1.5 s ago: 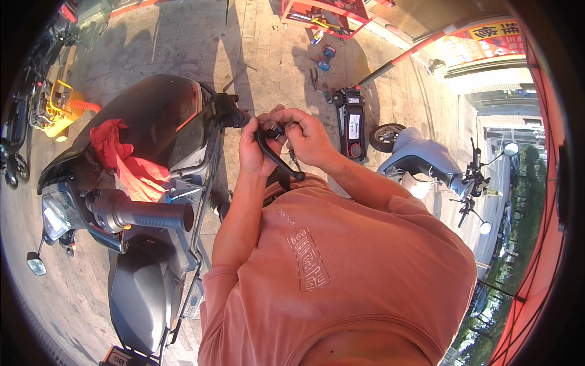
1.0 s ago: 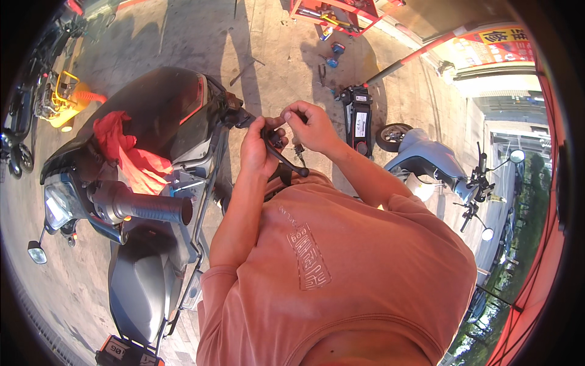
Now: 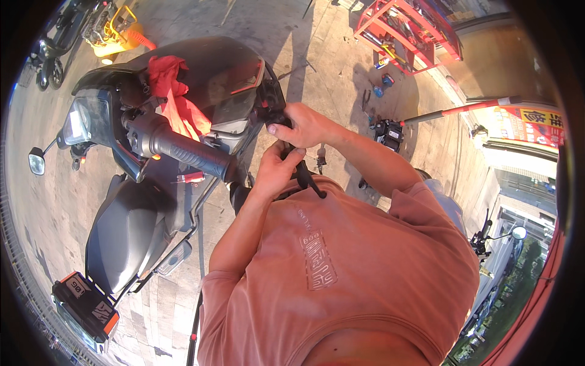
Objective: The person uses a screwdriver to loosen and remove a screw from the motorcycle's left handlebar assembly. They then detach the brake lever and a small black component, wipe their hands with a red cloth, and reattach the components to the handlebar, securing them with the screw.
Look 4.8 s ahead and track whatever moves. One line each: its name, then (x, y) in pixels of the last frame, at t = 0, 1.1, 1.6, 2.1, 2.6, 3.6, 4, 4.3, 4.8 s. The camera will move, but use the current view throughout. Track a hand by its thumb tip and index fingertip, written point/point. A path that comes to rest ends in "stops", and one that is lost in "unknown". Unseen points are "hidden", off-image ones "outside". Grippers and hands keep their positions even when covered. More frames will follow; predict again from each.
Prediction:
black brake lever with master cylinder: (279, 124) (175, 91) (169, 93) (167, 95) (172, 91) (169, 95) (169, 96) (169, 95) (173, 92)
small black handlebar clamp with screw: hidden (163, 219) (114, 180) (125, 155) (115, 156) (135, 142) (139, 138) (145, 133) (146, 135)
left hand: (294, 148)/(297, 152) (158, 221)/(159, 210) (113, 188)/(116, 170) (128, 160)/(122, 150) (118, 161)/(114, 147) (141, 149)/(128, 136) (142, 149)/(131, 134) (142, 148)/(136, 131) (149, 145)/(137, 137)
right hand: (271, 129)/(264, 117) (183, 105)/(172, 85) (180, 105)/(167, 95) (180, 106)/(162, 97) (184, 104)/(170, 94) (181, 106)/(168, 97) (182, 105)/(170, 97) (183, 105)/(171, 97) (185, 102)/(167, 93)

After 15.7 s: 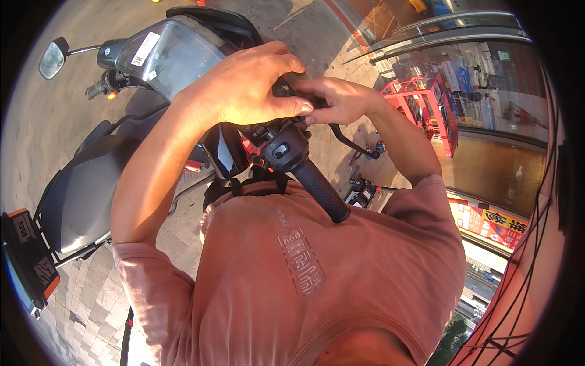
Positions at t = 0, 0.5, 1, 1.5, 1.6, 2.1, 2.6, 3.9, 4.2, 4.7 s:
left hand: (296, 104)/(292, 70) (313, 105)/(296, 80) (311, 100)/(301, 77) (198, 66)/(205, 57) (165, 112)/(170, 107) (226, 217)/(233, 214) (196, 234)/(197, 234) (183, 214)/(188, 221) (235, 211)/(236, 214) (324, 184)/(323, 185)
right hand: (306, 126)/(285, 98) (304, 127)/(288, 100) (321, 99)/(298, 95) (349, 173)/(352, 165) (331, 186)/(335, 177) (233, 225)/(222, 216) (244, 224)/(247, 213) (241, 250)/(243, 245) (276, 251)/(278, 248) (330, 219)/(325, 220)

